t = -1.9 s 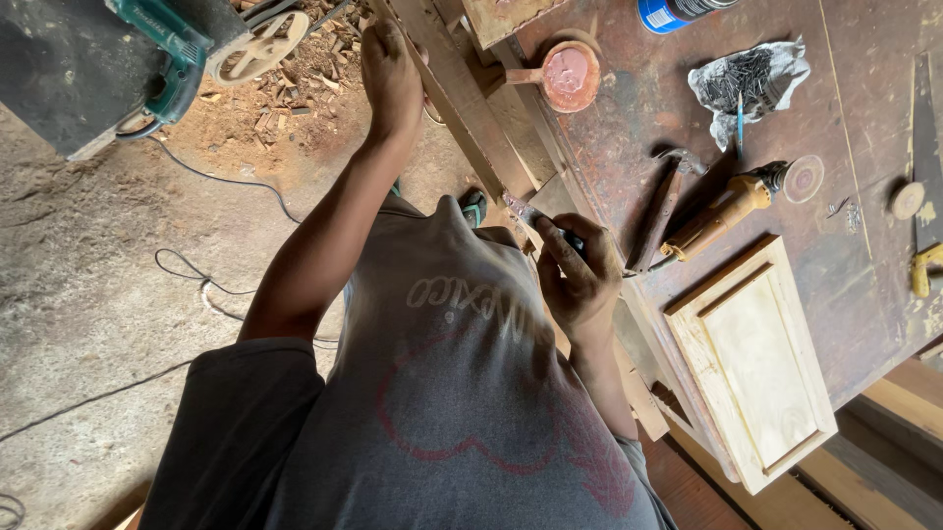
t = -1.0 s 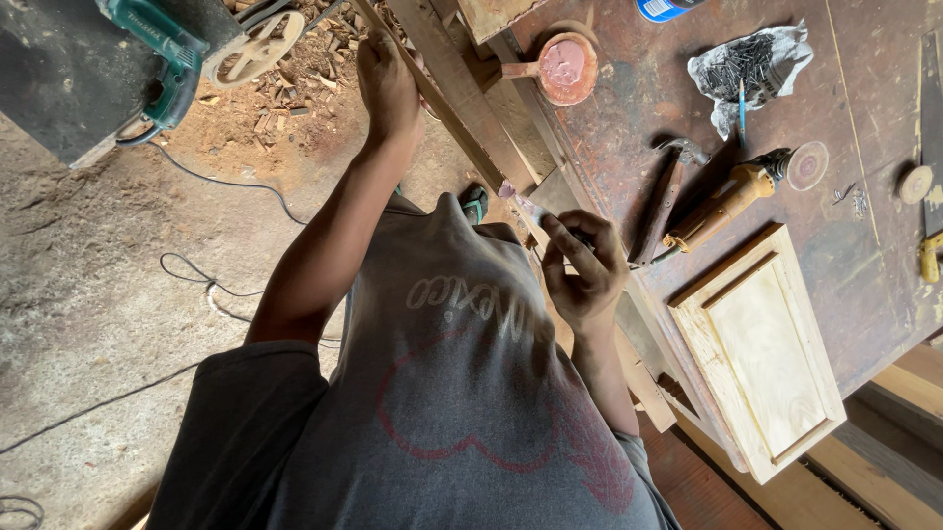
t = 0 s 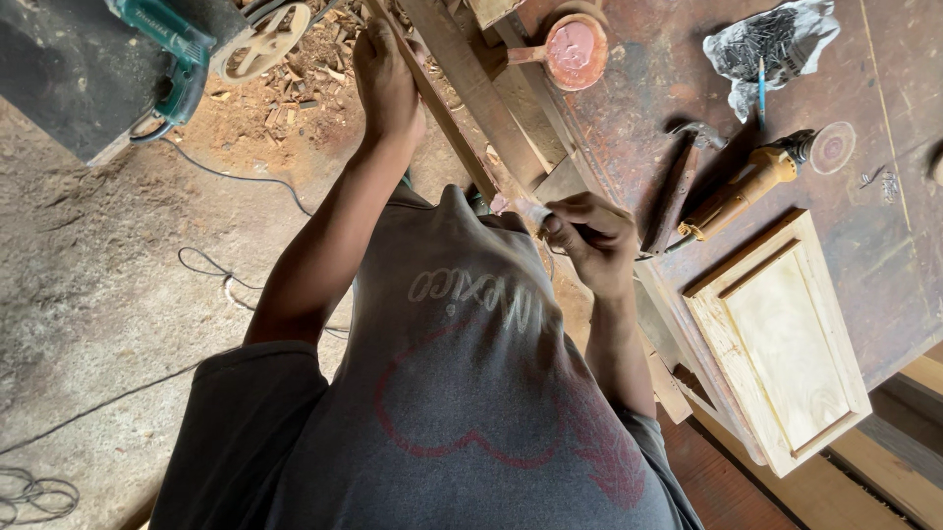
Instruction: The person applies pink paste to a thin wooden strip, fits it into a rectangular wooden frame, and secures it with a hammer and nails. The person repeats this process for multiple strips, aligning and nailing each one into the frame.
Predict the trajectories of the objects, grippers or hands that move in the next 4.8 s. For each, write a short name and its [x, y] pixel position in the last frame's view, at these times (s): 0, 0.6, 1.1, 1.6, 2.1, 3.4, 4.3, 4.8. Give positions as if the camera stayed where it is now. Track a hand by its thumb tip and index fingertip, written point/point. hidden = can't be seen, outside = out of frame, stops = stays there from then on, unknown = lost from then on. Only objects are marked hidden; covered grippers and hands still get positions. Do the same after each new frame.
thin wooden strip: [426, 90] [419, 89] [413, 95] [394, 57] [406, 30] [614, 67] [661, 311] [646, 463]
putty knife with dark handle: [536, 219] [532, 222] [522, 220] [602, 162] [550, 119] [616, 77] stops
left hand: [374, 27]/[399, 38] [371, 27]/[400, 46] [372, 28]/[406, 47] [370, 20]/[398, 32] [393, 32]/[413, 35] [598, 54]/[612, 44] [652, 264]/[646, 278] [667, 368]/[650, 371]
right hand: [551, 223]/[549, 210] [541, 236]/[546, 224] [528, 231]/[523, 216] [613, 177]/[610, 169] [568, 134]/[560, 119] [614, 174]/[614, 155] [662, 432]/[655, 418] outside

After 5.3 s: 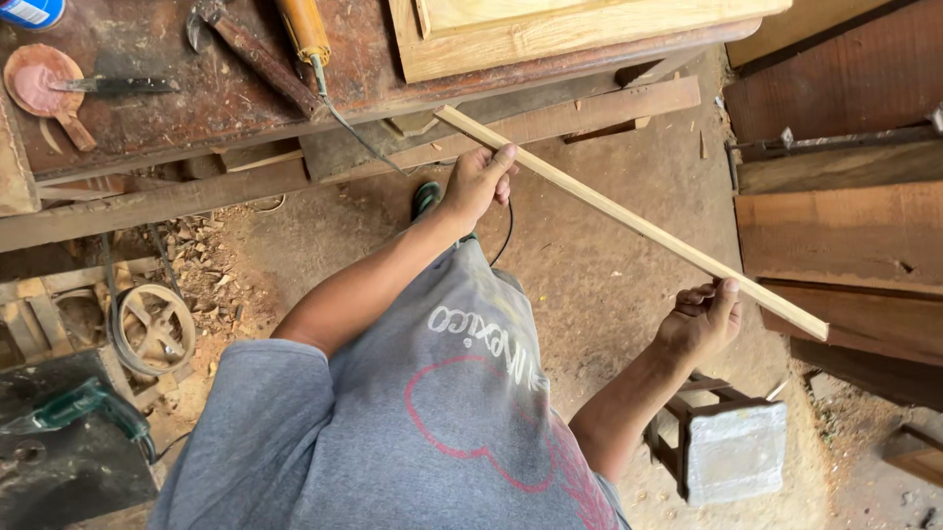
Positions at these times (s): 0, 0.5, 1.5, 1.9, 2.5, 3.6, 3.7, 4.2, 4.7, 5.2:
thin wooden strip: [631, 221] [653, 124] outside outside [597, 8] outside outside outside stops
left hand: [509, 148]/[511, 172] [541, 73]/[543, 101] [499, 17]/[510, 37] [494, 18]/[506, 37] [490, 26]/[496, 43] [495, 13]/[502, 30] [495, 12]/[503, 29] outside outside outside
right hand: [739, 285]/[725, 285] [773, 164]/[755, 168] outside outside outside outside outside outside/[701, 4] outside outside

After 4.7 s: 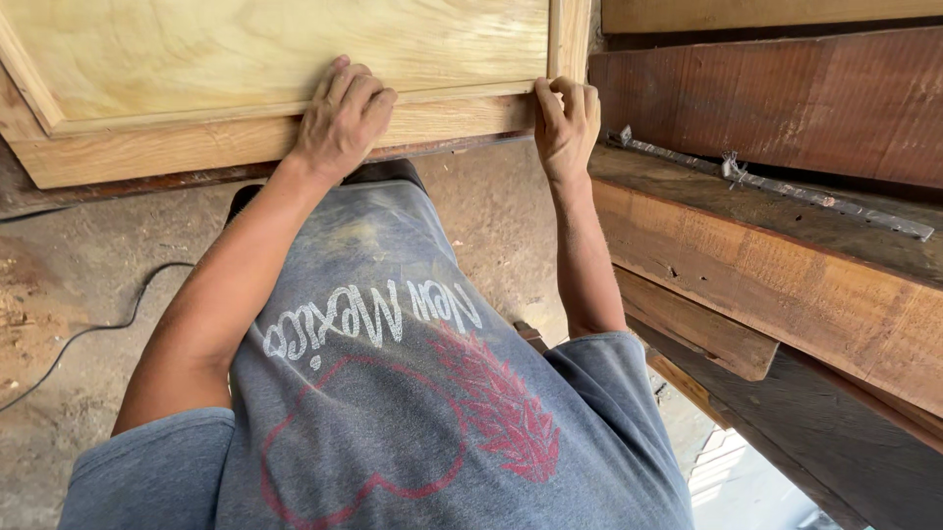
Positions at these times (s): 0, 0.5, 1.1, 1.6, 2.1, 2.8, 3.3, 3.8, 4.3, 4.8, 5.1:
thin wooden strip: [301, 107] [312, 100] [315, 91] [328, 79] [325, 85] [320, 91] [324, 93] [316, 109] [291, 121] [247, 100] [244, 120]
left hand: [384, 104]/[388, 94] [380, 101]/[395, 95] [394, 153]/[391, 94] [391, 149]/[391, 93] [396, 151]/[393, 94] [392, 148]/[387, 92] [398, 148]/[383, 87] [387, 152]/[371, 88] [259, 165]/[184, 108] [253, 158]/[185, 102] [256, 168]/[192, 112]
right hand: [547, 97]/[541, 79] [551, 91]/[544, 73] [515, 113]/[550, 74] [518, 116]/[544, 82] [513, 133]/[540, 109] [546, 83]/[577, 68] [491, 133]/[532, 75] [452, 154]/[480, 105] [339, 160]/[327, 108] [336, 148]/[313, 101] [328, 156]/[311, 111]

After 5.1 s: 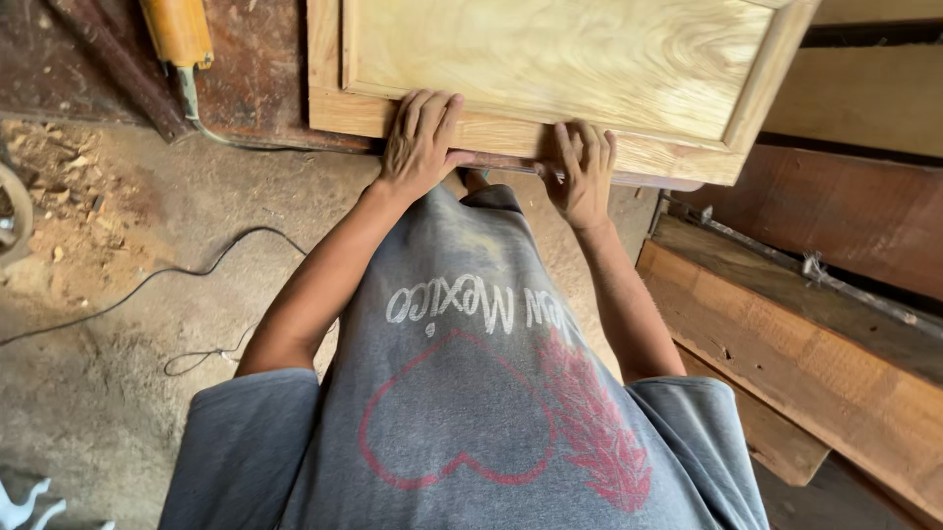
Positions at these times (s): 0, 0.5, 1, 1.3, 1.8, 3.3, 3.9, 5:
thin wooden strip: [530, 116] [528, 115] [525, 117] [523, 118] [519, 115] [528, 137] [506, 128] [506, 128]
claw hammer with wooden handle: [118, 66] [118, 66] [118, 66] [118, 66] [118, 66] [118, 66] [65, 34] [338, 264]
left hand: [470, 158]/[462, 101] [464, 97]/[461, 102] [467, 105]/[468, 102] [445, 139]/[447, 105] [448, 150]/[444, 121] [365, 140]/[347, 111] outside outside
right hand: [540, 163]/[560, 123] [538, 119]/[548, 121] [534, 118]/[543, 117] [460, 114]/[468, 107] [382, 82]/[390, 82] [500, 170]/[505, 136] [115, 110]/[95, 50] [315, 304]/[344, 284]

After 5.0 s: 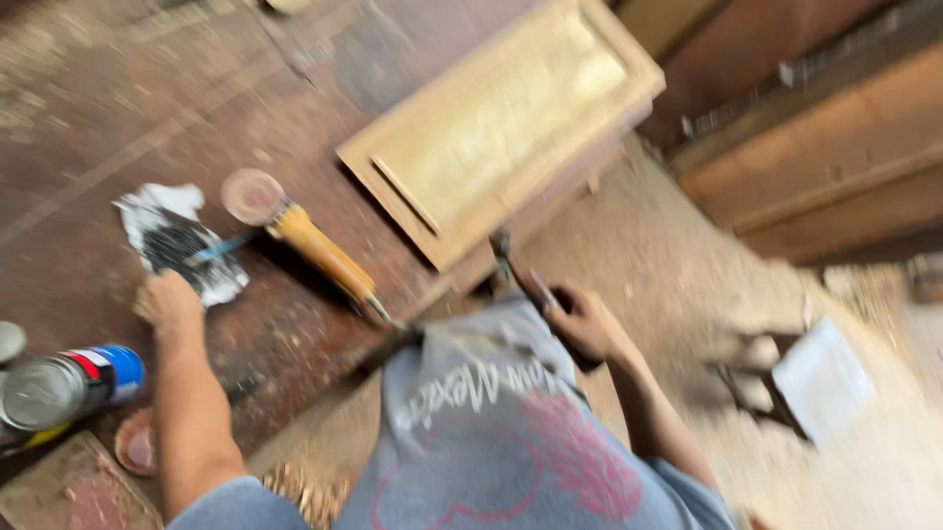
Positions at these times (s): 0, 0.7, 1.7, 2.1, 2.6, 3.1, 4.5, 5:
claw hammer with wooden handle: [533, 286] [557, 234] [596, 122] [590, 127] [556, 179] [522, 170] [498, 164] [499, 155]
small nail: hidden [290, 308] [459, 223] [460, 221] [457, 223] hidden hidden hidden
left hand: [173, 275]/[174, 280] [280, 309]/[270, 308] [461, 222]/[458, 224] [463, 219]/[454, 222] [463, 218]/[450, 229] [456, 216]/[449, 226] [500, 184]/[489, 179] [470, 191]/[471, 242]
right hand: [546, 310]/[547, 294] [564, 261]/[561, 254] [617, 139]/[606, 135] [617, 150]/[599, 140] [593, 187]/[576, 170] [554, 173]/[538, 160] [531, 167]/[508, 152] [535, 158]/[515, 144]

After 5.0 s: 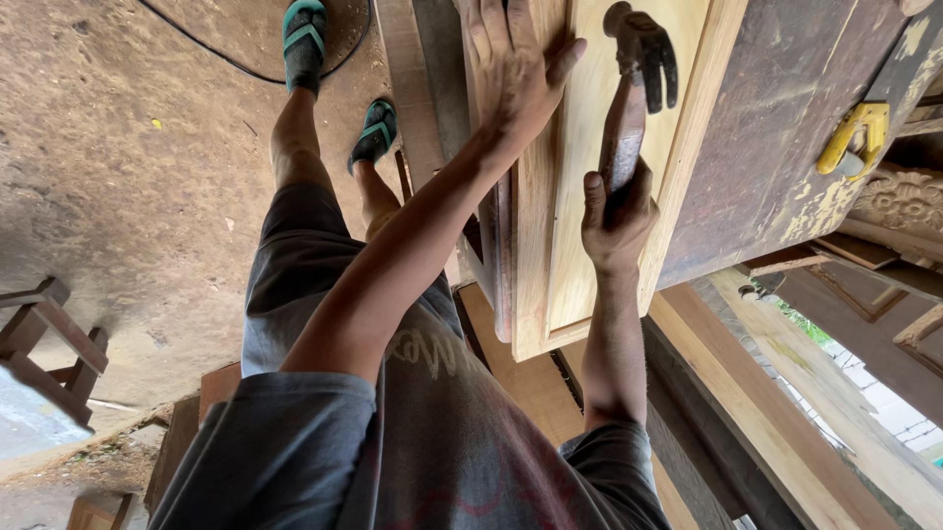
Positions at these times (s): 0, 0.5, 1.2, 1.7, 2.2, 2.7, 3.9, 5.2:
claw hammer with wooden handle: [626, 121] [624, 104] [619, 92] [634, 104] [635, 95] [650, 246] [677, 372] [120, 269]
left hand: [586, 43]/outside [574, 42]/outside [581, 50]/[539, 37] [576, 53]/[521, 13] [580, 55]/[538, 51] [527, 50]/outside [491, 6]/outside outside
right hand: [591, 173]/[620, 155] [597, 158]/[625, 138] [598, 142]/[625, 131] [601, 146]/[635, 133] [599, 129]/[627, 119] [616, 284]/[610, 280] [652, 376]/[627, 361] [123, 238]/[63, 236]

